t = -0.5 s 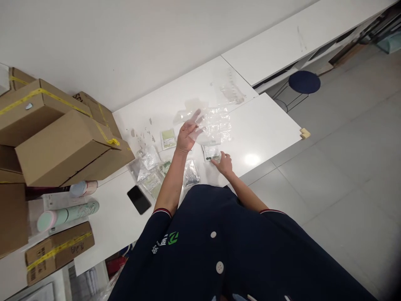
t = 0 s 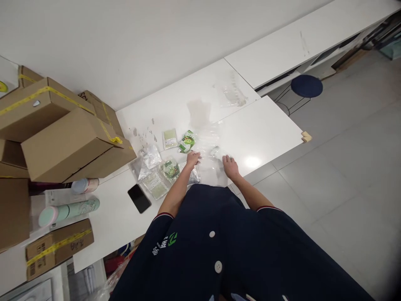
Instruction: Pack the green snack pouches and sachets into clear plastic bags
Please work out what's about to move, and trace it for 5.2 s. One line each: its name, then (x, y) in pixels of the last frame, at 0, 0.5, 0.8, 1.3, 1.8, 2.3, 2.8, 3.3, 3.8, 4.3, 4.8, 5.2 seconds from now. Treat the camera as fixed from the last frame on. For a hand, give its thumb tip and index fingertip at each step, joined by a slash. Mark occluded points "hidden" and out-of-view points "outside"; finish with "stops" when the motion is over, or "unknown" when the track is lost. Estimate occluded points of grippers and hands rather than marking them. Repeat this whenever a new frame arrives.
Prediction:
green and white snack pouch: (216, 154) (227, 156) (213, 160) (211, 162) (212, 161) (209, 151) (207, 150) (209, 163) (213, 159) (215, 156) (216, 158) (215, 166)
clear plastic bag: (209, 150) (209, 147) (211, 144) (210, 145) (210, 144) (208, 140) (207, 140) (209, 153) (212, 158) (211, 155) (212, 155) (212, 163)
left hand: (201, 152)/(200, 156) (204, 164)/(195, 155) (200, 166)/(195, 159) (200, 165)/(197, 160) (198, 166)/(196, 161) (194, 155)/(193, 152) (201, 167)/(203, 163) (205, 170)/(207, 162) (205, 173)/(206, 165) (211, 172)/(212, 160) (209, 171)/(213, 163) (209, 162)/(207, 153)
right hand: (226, 164)/(223, 157) (235, 158)/(233, 159) (216, 160)/(218, 161) (214, 174)/(216, 158) (218, 171)/(213, 162) (215, 148)/(214, 150) (214, 154)/(212, 147) (220, 163)/(212, 158) (222, 159)/(218, 156) (223, 155)/(221, 154) (213, 158)/(217, 155) (213, 166)/(212, 162)

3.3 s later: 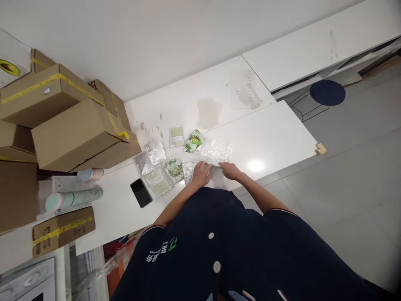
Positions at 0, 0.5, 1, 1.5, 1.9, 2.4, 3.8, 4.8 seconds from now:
green and white snack pouch: (214, 166) (219, 162) (221, 159) (222, 161) (220, 171) (220, 172) (208, 173) (212, 166)
clear plastic bag: (215, 156) (217, 162) (217, 158) (217, 158) (218, 167) (217, 170) (208, 172) (212, 166)
left hand: (209, 174)/(212, 166) (209, 177)/(211, 168) (215, 176)/(218, 164) (213, 174)/(218, 167) (215, 166)/(214, 156) (210, 166)/(204, 157) (203, 162)/(200, 165) (197, 166)/(199, 164)
right hand: (225, 167)/(218, 162) (228, 163)/(224, 160) (230, 160)/(228, 158) (219, 162)/(223, 159) (219, 171)/(217, 166) (220, 174)/(217, 169) (210, 162)/(212, 160) unknown

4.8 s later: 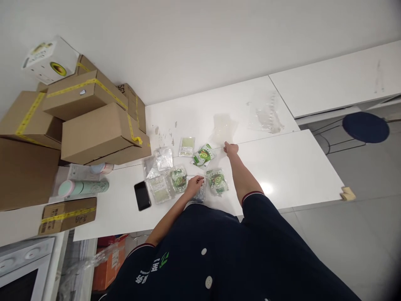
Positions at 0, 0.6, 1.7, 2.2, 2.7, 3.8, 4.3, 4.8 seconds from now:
green and white snack pouch: (204, 155) (204, 155) (204, 155) (204, 154) (206, 155) (227, 183) (226, 182) (231, 167)
clear plastic bag: hidden (214, 167) (222, 166) (239, 161) (241, 165) (238, 170) (239, 170) (241, 160)
left hand: (202, 181)/(204, 179) (204, 166)/(212, 171) (207, 178)/(200, 172) (196, 165)/(195, 161) (199, 160)/(197, 160) (215, 186)/(222, 180) (220, 182)/(223, 181) (225, 170)/(229, 167)

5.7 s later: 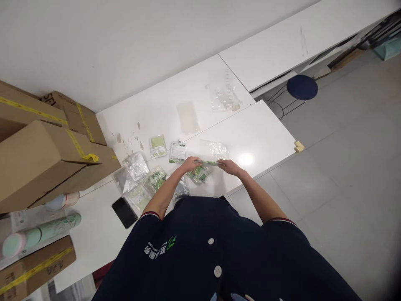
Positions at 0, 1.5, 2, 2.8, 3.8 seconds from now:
green and white snack pouch: (207, 162) (212, 154) (211, 155) (188, 200) (207, 164)
clear plastic bag: (210, 154) (216, 154) (215, 152) (188, 198) (207, 164)
left hand: (202, 164)/(203, 163) (210, 158)/(215, 151) (215, 159)/(213, 150) (187, 187)/(188, 180) (187, 162)/(184, 161)
right hand: (219, 164)/(216, 164) (232, 157)/(231, 157) (220, 151)/(219, 152) (192, 193)/(193, 180) (208, 159)/(209, 159)

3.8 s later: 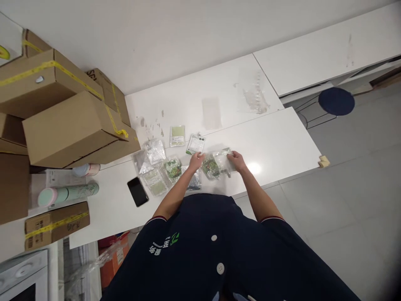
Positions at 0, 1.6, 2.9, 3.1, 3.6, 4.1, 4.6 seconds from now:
green and white snack pouch: (195, 145) (195, 145) (200, 171) (214, 174) (217, 168) (216, 169) (218, 159)
clear plastic bag: (212, 113) (207, 137) (206, 154) (206, 154) (206, 154) (208, 158) (214, 149)
left hand: (205, 154)/(202, 153) (184, 153)/(182, 154) (194, 172)/(192, 172) (200, 172)/(199, 168) (203, 181)/(206, 170) (207, 179)/(213, 174) (212, 157)/(210, 158)
right hand: (227, 155)/(227, 155) (240, 133)/(240, 136) (209, 167)/(209, 165) (219, 172)/(219, 174) (223, 168)/(222, 170) (231, 172)/(233, 170) (226, 160)/(225, 161)

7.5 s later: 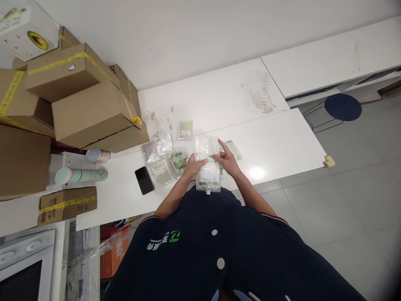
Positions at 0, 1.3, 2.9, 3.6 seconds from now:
green and white snack pouch: (208, 173) (203, 160) (206, 133) (206, 133)
pale green and silver sachet: (185, 130) (185, 130) (178, 129) (227, 127)
clear plastic bag: (207, 162) (202, 158) (206, 133) (206, 133)
clear plastic bag: (259, 94) (259, 94) (223, 130) (259, 138)
left hand: (208, 159)/(203, 152) (200, 154)/(198, 155) (179, 136)/(181, 140) (220, 135)/(220, 144)
right hand: (214, 155)/(217, 141) (207, 158)/(209, 156) (215, 152)/(212, 153) (254, 157)/(250, 153)

